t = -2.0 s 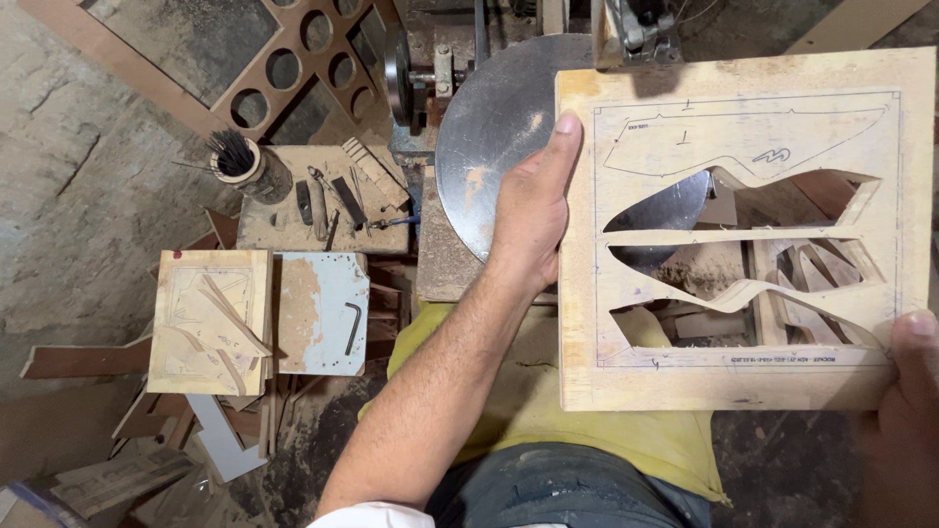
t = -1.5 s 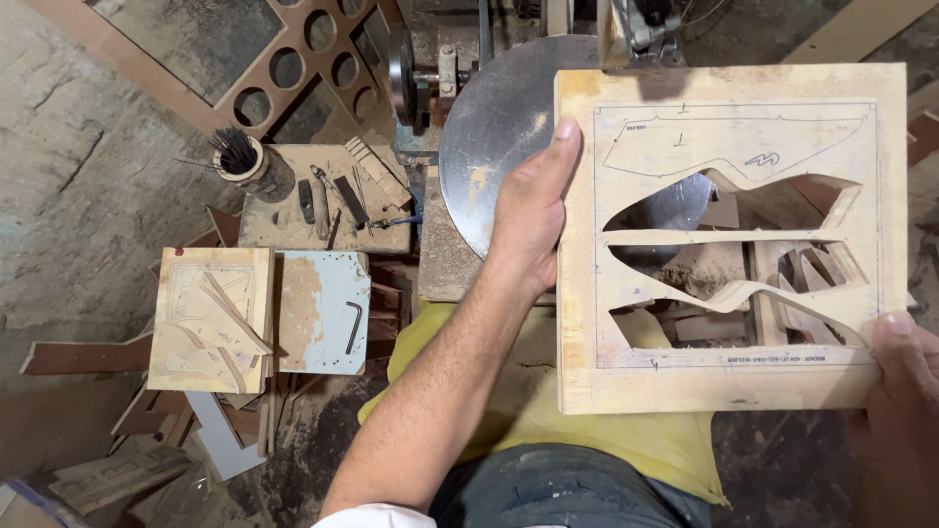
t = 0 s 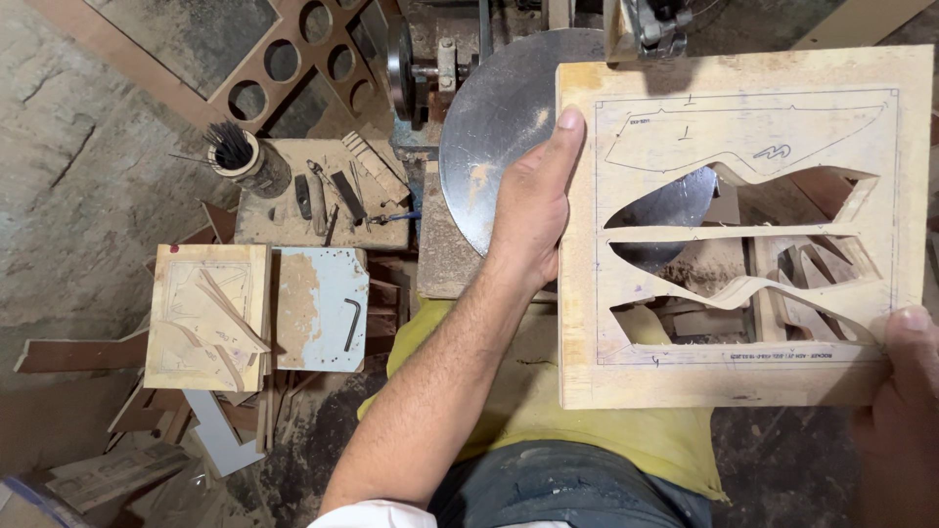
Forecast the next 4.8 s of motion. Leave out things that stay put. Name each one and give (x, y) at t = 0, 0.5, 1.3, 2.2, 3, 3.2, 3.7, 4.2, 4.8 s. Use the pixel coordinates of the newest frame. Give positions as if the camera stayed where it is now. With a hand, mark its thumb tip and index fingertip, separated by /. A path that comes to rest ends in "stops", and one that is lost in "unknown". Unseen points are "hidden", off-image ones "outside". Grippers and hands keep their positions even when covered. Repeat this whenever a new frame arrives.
wooden template board with cut-outs: (738, 232) (734, 232) (730, 239) (679, 242) (689, 241) (683, 242) (682, 229) (678, 237) (672, 239)
left hand: (568, 120)/(609, 141) (567, 126)/(608, 139) (579, 137)/(611, 165) (530, 149)/(535, 152) (549, 176)/(576, 102) (544, 177)/(573, 104) (562, 158)/(577, 97) (604, 142)/(589, 90) (625, 137)/(621, 85)
right hand: (918, 330)/(857, 324) (902, 315)/(834, 326) (904, 320)/(833, 333) (822, 307)/(791, 319) (565, 240)/(612, 159) (574, 247)/(602, 165) (901, 142)/(905, 146) outside (644, 177)/(654, 144)

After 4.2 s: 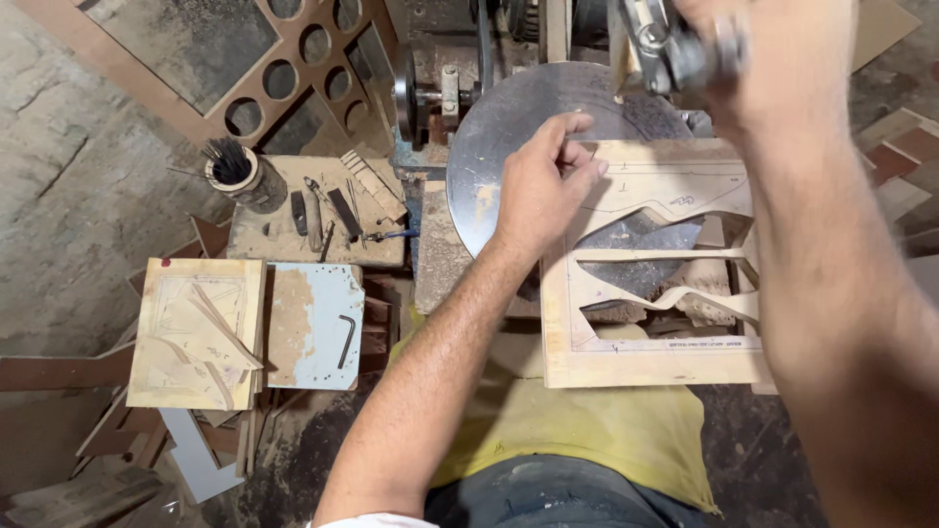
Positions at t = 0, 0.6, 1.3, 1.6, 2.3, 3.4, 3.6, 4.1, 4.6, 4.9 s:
wooden template board with cut-outs: (672, 257) (666, 258) (671, 258) (665, 265) (663, 273) (521, 277) (478, 222) (476, 210) (470, 202) (467, 189)
left hand: (601, 168)/(587, 120) (621, 163)/(616, 116) (575, 179)/(575, 135) (559, 186)/(562, 153) (539, 203)/(537, 167) (546, 199)/(549, 154) (544, 188)/(557, 149) (540, 181)/(566, 146) (539, 178)/(561, 143) (540, 175)/(573, 141)
right hand: (750, 42)/(735, 28) (642, 200)/(653, 170) unknown

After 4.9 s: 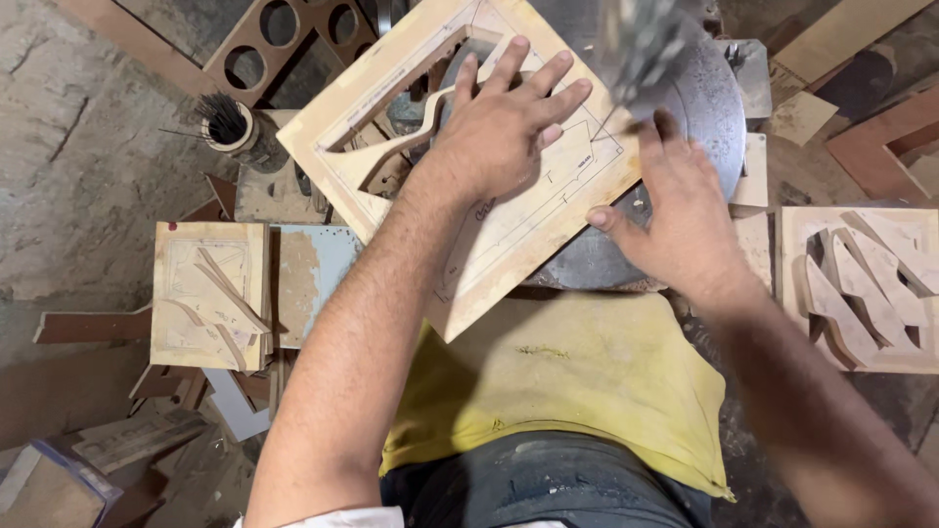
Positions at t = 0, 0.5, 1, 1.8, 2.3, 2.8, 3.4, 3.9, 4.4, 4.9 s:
wooden template board with cut-outs: (462, 150) (465, 133) (469, 133) (472, 130) (467, 129) (465, 130) (470, 127) (470, 126) (472, 132) (478, 161)
left hand: (547, 130)/(587, 87) (566, 126)/(578, 44) (392, 210)/(383, 196) (410, 199)/(405, 182) (411, 205)/(403, 191) (409, 203)/(402, 188) (409, 206)/(403, 193) (412, 207)/(405, 190) (395, 208)/(412, 208) (440, 267)/(443, 269)
right hand: (592, 213)/(643, 116) (585, 212)/(655, 127) (585, 210)/(655, 124) (584, 211)/(659, 128) (582, 206)/(654, 125) (581, 203)/(654, 120) (582, 200)/(646, 121) (584, 197)/(646, 120) (591, 193)/(638, 119) (619, 192)/(646, 112)

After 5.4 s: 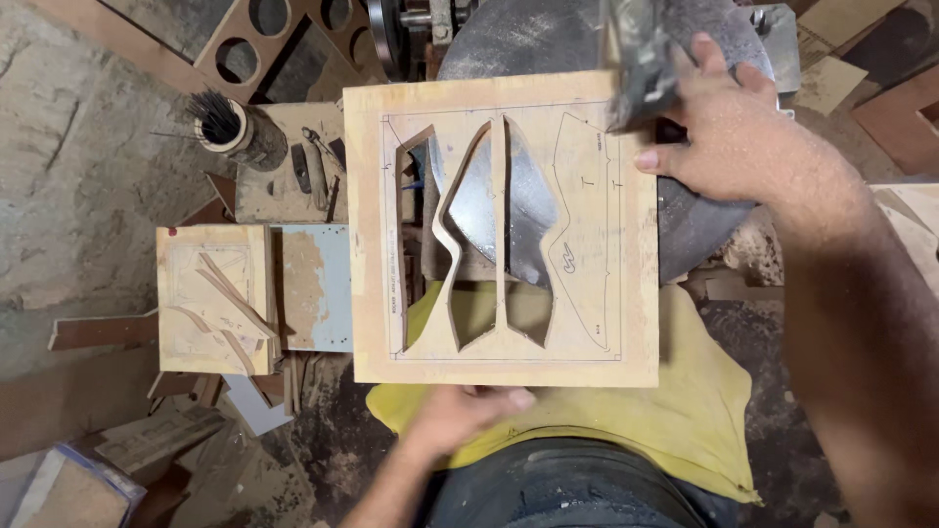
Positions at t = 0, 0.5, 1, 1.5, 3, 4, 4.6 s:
wooden template board with cut-outs: (502, 227) (500, 230) (500, 223) (500, 229) (494, 214) (494, 205) (496, 198)
left hand: (518, 405)/(505, 374) (366, 308)/(396, 313) (360, 292)/(387, 301) (363, 297)/(390, 310) (359, 286)/(384, 298) (364, 289)/(389, 305) (367, 286)/(391, 304)
right hand: (643, 161)/(646, 106) (652, 151)/(641, 109) (654, 148)/(641, 104) (646, 153)/(644, 114) (642, 135)/(636, 108) (632, 119)/(621, 86) (636, 129)/(652, 28)

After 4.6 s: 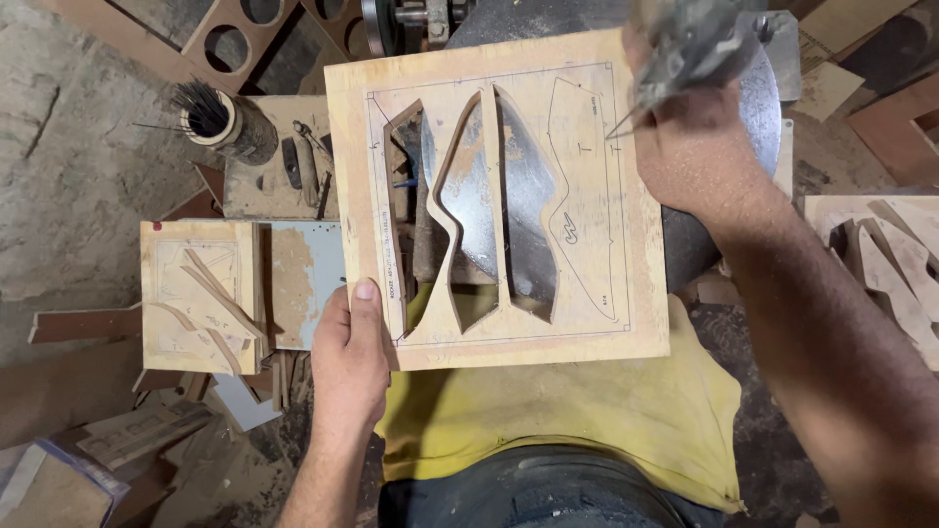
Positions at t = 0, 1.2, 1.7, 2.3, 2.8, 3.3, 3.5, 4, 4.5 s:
wooden template board with cut-outs: (496, 201) (494, 189) (494, 182) (496, 172) (494, 167) (492, 158) (491, 156) (493, 149) (495, 144)
left hand: (361, 287)/(385, 306) (361, 272)/(387, 287) (362, 264)/(386, 283) (364, 257)/(389, 273) (363, 249)/(386, 270) (360, 242)/(385, 256) (358, 240)/(383, 258) (360, 234)/(386, 257) (363, 230)/(386, 251)
right hand: (642, 135)/(662, 30) (637, 133)/(688, 36) (640, 104)/(646, 54) (648, 78)/(653, 65) (644, 67)/(651, 44) (642, 55)/(661, 26) (639, 62)/(651, 39) (634, 77)/(638, 67) (646, 54)/(651, 49)

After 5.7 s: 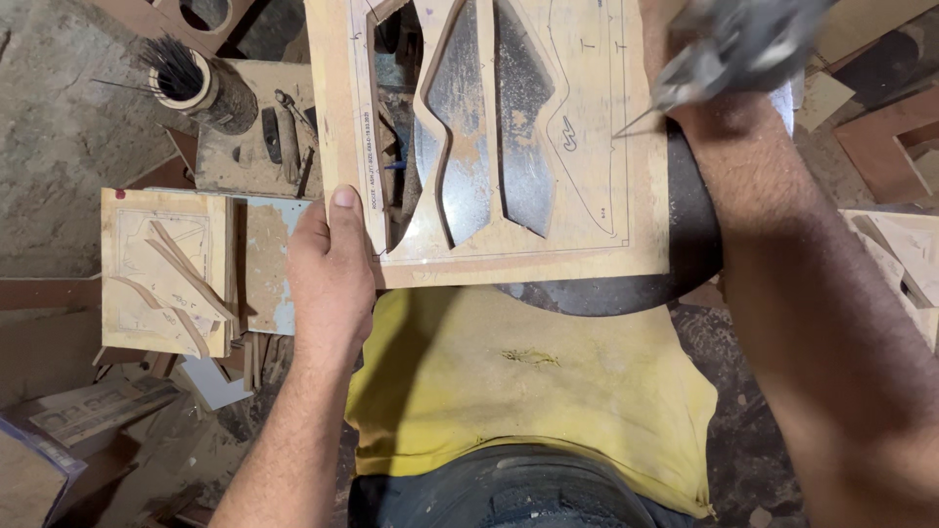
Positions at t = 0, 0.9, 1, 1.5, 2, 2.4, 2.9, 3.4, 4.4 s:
wooden template board with cut-outs: (490, 109) (491, 96) (491, 93) (492, 85) (496, 78) (495, 70) (493, 68) (491, 58) (492, 51)
left hand: (341, 193)/(369, 207) (346, 186)/(371, 204) (345, 183)/(371, 204) (344, 174)/(372, 195) (348, 173)/(376, 199) (345, 159)/(369, 185) (346, 161)/(368, 186) (341, 151)/(363, 181) (337, 129)/(363, 159)
right hand: (667, 35)/(676, 29) (670, 27)/(677, 24) (669, 27)/(677, 24) (667, 25)/(675, 22) (665, 27)/(674, 23) (666, 27)/(674, 24) (668, 74)/(667, 62) (663, 152)/(661, 128) (655, 152)/(652, 107)

